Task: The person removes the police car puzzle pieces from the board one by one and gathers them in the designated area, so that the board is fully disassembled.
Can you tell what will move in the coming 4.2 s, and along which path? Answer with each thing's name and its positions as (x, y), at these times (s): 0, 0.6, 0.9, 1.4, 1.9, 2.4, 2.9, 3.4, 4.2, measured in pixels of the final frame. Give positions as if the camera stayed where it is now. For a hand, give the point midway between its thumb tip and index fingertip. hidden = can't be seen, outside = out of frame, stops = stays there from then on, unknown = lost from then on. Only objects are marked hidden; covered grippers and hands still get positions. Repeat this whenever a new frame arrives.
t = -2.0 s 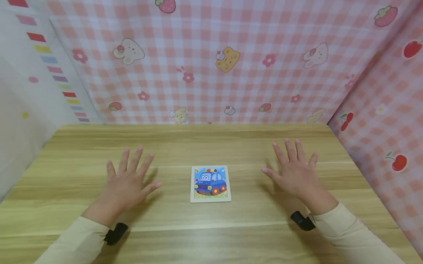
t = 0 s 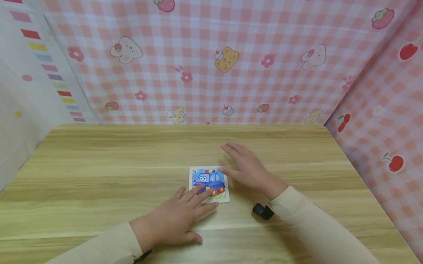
left hand: (210, 217) (211, 225) stops
right hand: (219, 155) (203, 164) (199, 167) (198, 170) (197, 171) (197, 170) stops

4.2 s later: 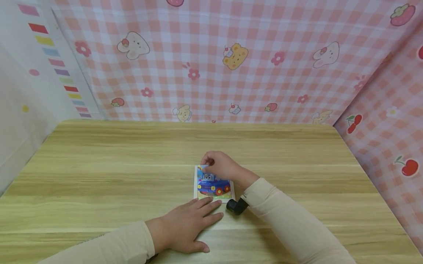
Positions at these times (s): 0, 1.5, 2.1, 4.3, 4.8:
light blue corner puzzle piece with rainbow: (202, 172) (236, 169) (245, 173) (245, 175) (246, 176)
right hand: (202, 166) (234, 163) (242, 166) (242, 172) (238, 165)

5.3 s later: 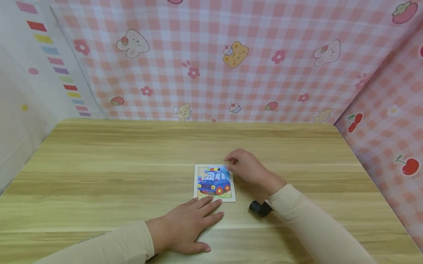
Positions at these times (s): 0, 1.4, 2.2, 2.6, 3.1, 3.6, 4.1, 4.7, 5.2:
right hand: (224, 163) (210, 168) stops

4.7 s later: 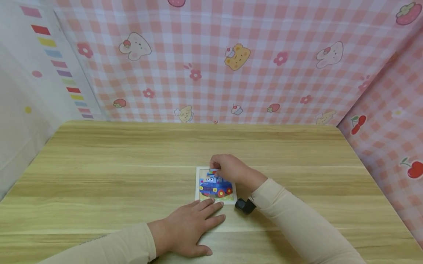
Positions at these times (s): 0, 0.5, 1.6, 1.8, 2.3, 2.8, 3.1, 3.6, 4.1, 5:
puzzle piece with red and yellow siren lights: (213, 173) (213, 173) (234, 161) (242, 161) (257, 162) (264, 170) (265, 175) stops
right hand: (212, 171) (212, 170) (232, 158) (239, 158) (253, 160) (260, 167) (260, 170) (260, 173) (259, 173) (259, 168)

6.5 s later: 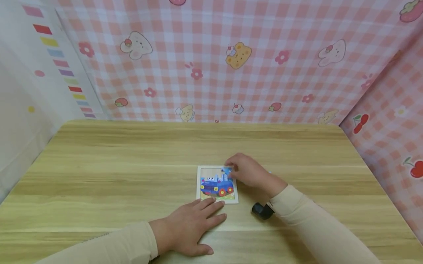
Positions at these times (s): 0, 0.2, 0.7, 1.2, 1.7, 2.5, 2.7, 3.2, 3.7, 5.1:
light blue corner puzzle piece with white cloud: (227, 172) (227, 173) (227, 173) (227, 171) (226, 170) (241, 162) (246, 160) (259, 159) (271, 161) (284, 175)
right hand: (225, 169) (224, 171) (223, 171) (223, 171) (223, 169) (236, 159) (242, 157) (255, 156) (266, 158) (278, 172)

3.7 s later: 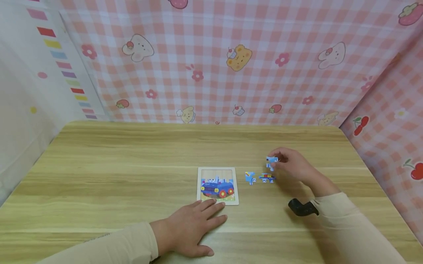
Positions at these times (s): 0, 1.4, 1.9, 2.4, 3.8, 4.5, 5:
light blue corner puzzle piece with white cloud: (272, 162) (284, 177) stops
right hand: (266, 159) (278, 174) (279, 174) (279, 174) (272, 160) (247, 156) (228, 162)

